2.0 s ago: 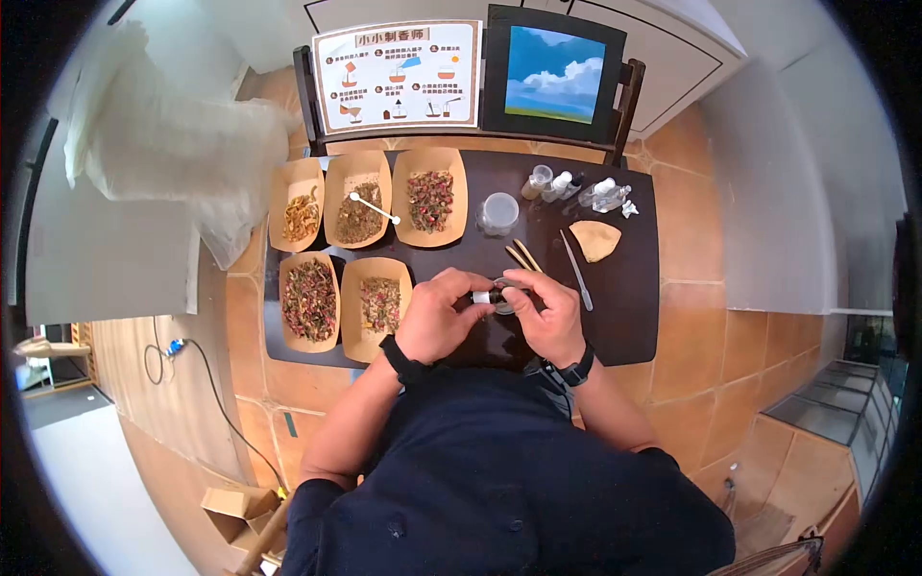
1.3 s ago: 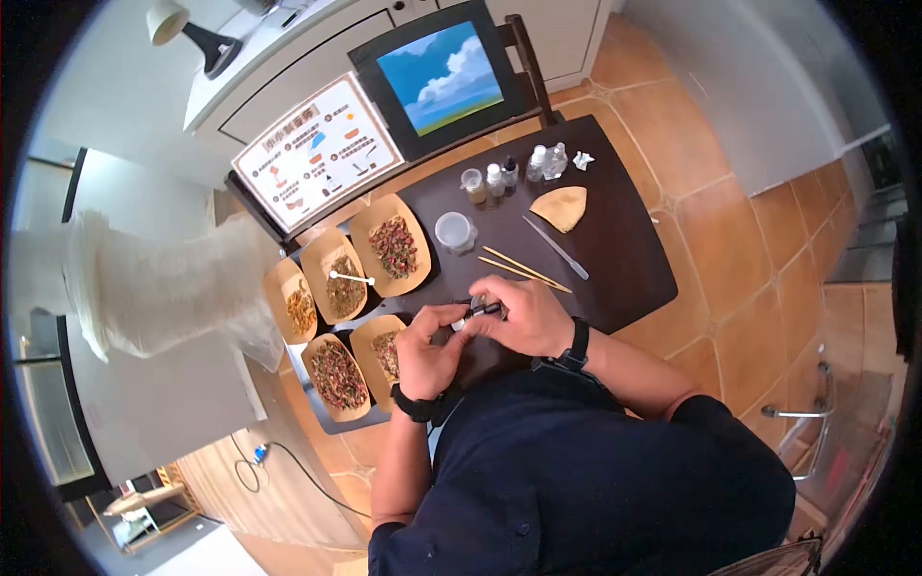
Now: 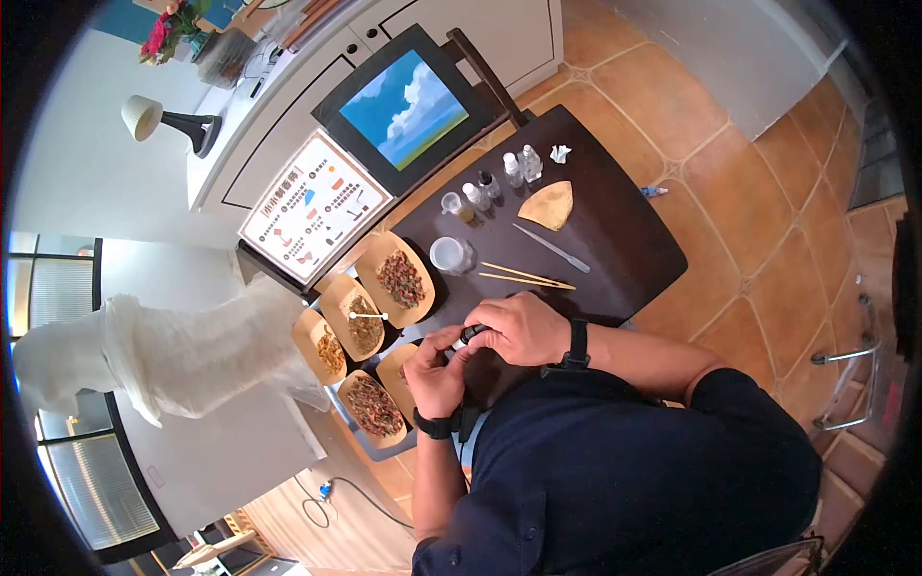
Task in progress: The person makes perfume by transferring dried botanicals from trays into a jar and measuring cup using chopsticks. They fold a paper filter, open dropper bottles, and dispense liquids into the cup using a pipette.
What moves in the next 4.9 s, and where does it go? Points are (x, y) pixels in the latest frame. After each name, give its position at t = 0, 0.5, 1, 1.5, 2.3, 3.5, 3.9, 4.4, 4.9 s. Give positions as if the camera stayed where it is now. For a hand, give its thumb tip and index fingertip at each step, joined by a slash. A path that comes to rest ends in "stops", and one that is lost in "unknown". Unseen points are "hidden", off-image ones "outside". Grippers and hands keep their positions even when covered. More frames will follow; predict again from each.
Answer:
small dark bottle with white cap: (467, 337) (490, 286) (564, 153) (545, 156) hidden (537, 164) stops
clear spray bottle: (514, 174) (514, 174) (514, 174) (514, 174) (514, 173) (511, 315) (508, 323) (478, 318) (475, 319)
white spray pump top with tube: (510, 160) (510, 160) (510, 160) (510, 160) (512, 163) (477, 317) (476, 330) (450, 330) (449, 341)
left hand: (471, 345)/(457, 333) (449, 332)/(441, 319) (436, 331)/(443, 331) (453, 333)/(454, 330) (453, 338)/(454, 335) (465, 331)/(446, 300) (484, 337)/(471, 324) (450, 330)/(446, 331) (455, 331)/(452, 327)
right hand: (472, 343)/(474, 327) (491, 295)/(493, 277) (561, 161)/(562, 144) (549, 167)/(537, 144) (516, 174)/(509, 155) (464, 291)/(464, 316) (456, 296)/(476, 319) (461, 309)/(477, 318) (464, 316)/(474, 320)

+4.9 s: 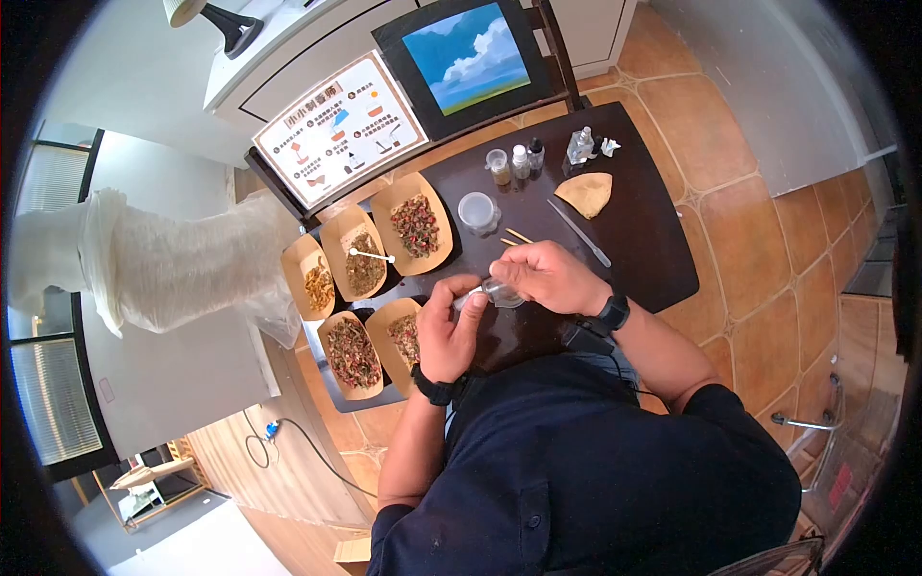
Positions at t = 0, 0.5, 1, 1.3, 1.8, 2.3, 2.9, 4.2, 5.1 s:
clear spray bottle: (496, 284) (502, 285) (498, 292) (518, 264) (530, 270) (530, 271) (530, 273) (508, 284) (511, 284)
white spray pump top with tube: (467, 300) (464, 293) (458, 293) (455, 293) (440, 303) (440, 304) (441, 305) (470, 300) (475, 303)
left hand: (478, 290)/(473, 286) (461, 283)/(470, 292) unknown
right hand: (493, 277)/(498, 284) (491, 289)/(488, 272) (494, 287)/(491, 269) (510, 282)/(504, 259) (527, 283)/(520, 262) (526, 287)/(511, 231) (525, 288)/(510, 241) (513, 287)/(499, 271) (504, 293)/(496, 267)

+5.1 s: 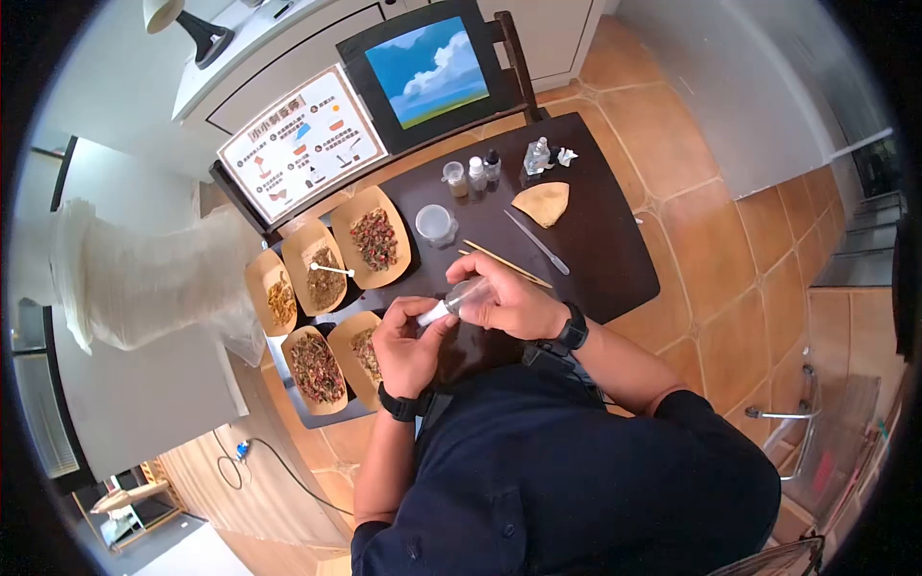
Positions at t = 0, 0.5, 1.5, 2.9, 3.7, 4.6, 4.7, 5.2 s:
clear spray bottle: (468, 294) (467, 299) (478, 300) (509, 155) (507, 164) hidden hidden hidden
white spray pump top with tube: (434, 314) (436, 315) (441, 311) (511, 133) (504, 145) hidden hidden hidden
clear glass dropper bottle: (493, 170) (493, 170) (493, 170) (493, 170) (493, 170) (493, 170) (422, 157) (431, 140)
black dropper cap with glass pipette: (493, 156) (493, 156) (493, 156) (493, 156) (493, 156) (493, 156) (490, 148) (476, 113)
left hand: (452, 318)/(437, 305) (454, 320)/(437, 305) (450, 318)/(429, 293) (401, 304)/(397, 296) (368, 283)/(364, 276) (369, 297)/(365, 290) (364, 301)/(361, 294) (365, 304)/(363, 297)
right hand: (461, 303)/(453, 277) (460, 301)/(453, 281) (468, 320)/(462, 293) (512, 141)/(507, 123) (504, 154)/(506, 135) (423, 146)/(423, 125) (412, 158)/(417, 136) (430, 145)/(432, 133)

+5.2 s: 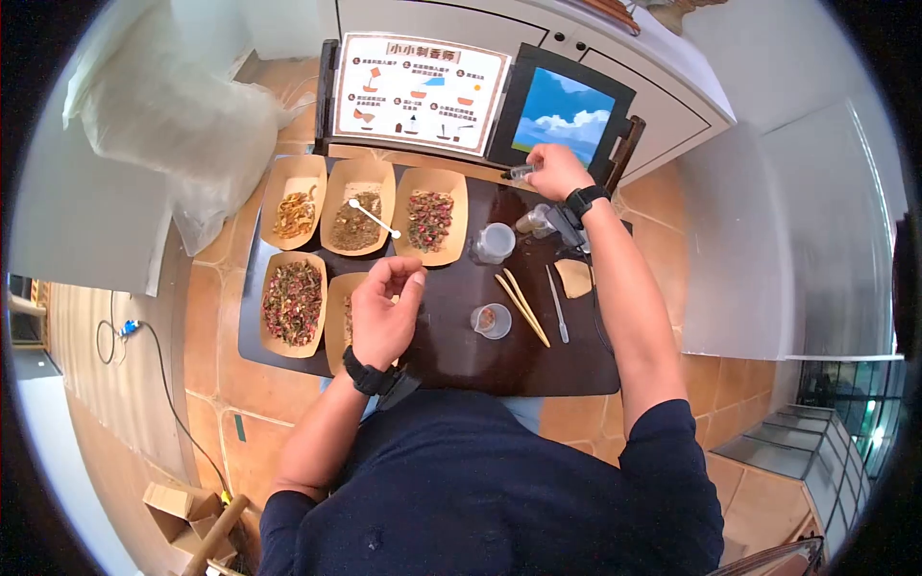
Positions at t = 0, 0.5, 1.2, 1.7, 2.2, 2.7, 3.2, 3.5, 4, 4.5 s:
clear glass dropper bottle: (523, 171) (635, 186) (544, 312) (537, 321) (532, 329) (529, 326) (545, 318) (519, 318) (504, 328) (510, 331)
black dropper cap with glass pipette: (580, 178) (618, 154) (489, 297) (481, 302) (474, 308) (475, 309) (485, 304) (480, 291) (508, 322) (505, 318)
left hand: (419, 275)/(419, 267) (433, 279)/(432, 271) (497, 300)/(496, 284) (491, 301)/(488, 299) (486, 307)/(479, 308) (482, 306)/(476, 307) (490, 308)/(484, 301) (511, 323)/(515, 303) (499, 340)/(502, 312) (503, 342)/(506, 313)
right hand: (531, 177)/(535, 169) (621, 196)/(627, 173) (534, 316)/(512, 300) (512, 338)/(501, 310) (503, 344)/(494, 317) (522, 319)/(493, 317) (525, 321)/(513, 299) (512, 325)/(491, 329) (507, 328)/(510, 311) (508, 329)/(510, 303)

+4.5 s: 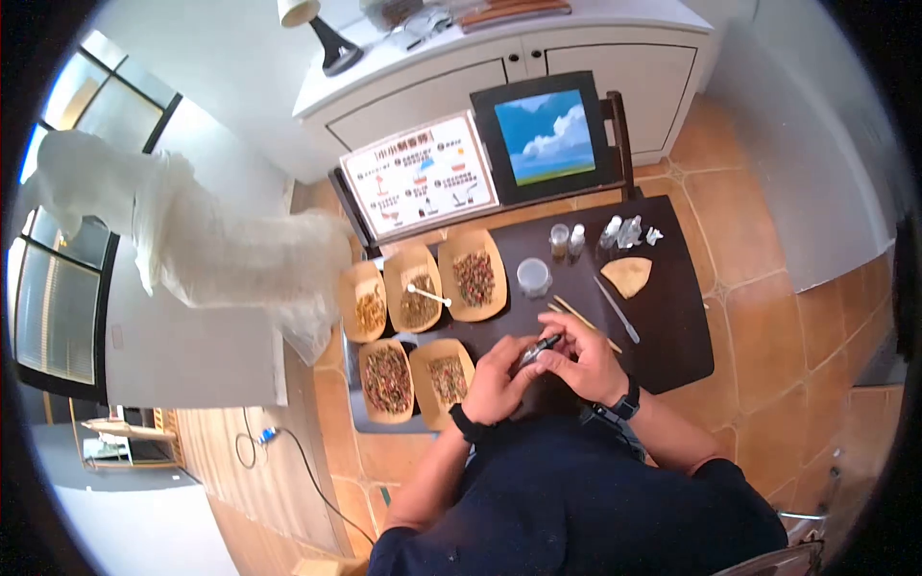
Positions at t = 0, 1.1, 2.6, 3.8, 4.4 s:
clear glass dropper bottle: (527, 357) (515, 357) (493, 348) (521, 359) (525, 362)
black dropper cap with glass pipette: (549, 343) (585, 318) (559, 340) (551, 348) (551, 352)
left hand: (544, 366)/(541, 340) (530, 366)/(523, 345) (508, 349)/(501, 340) (539, 371)/(532, 340) (544, 377)/(540, 341)
right hand: (543, 354)/(541, 330) (580, 326)/(573, 310) (564, 328)/(555, 325) (548, 351)/(543, 340) (538, 360)/(548, 346)

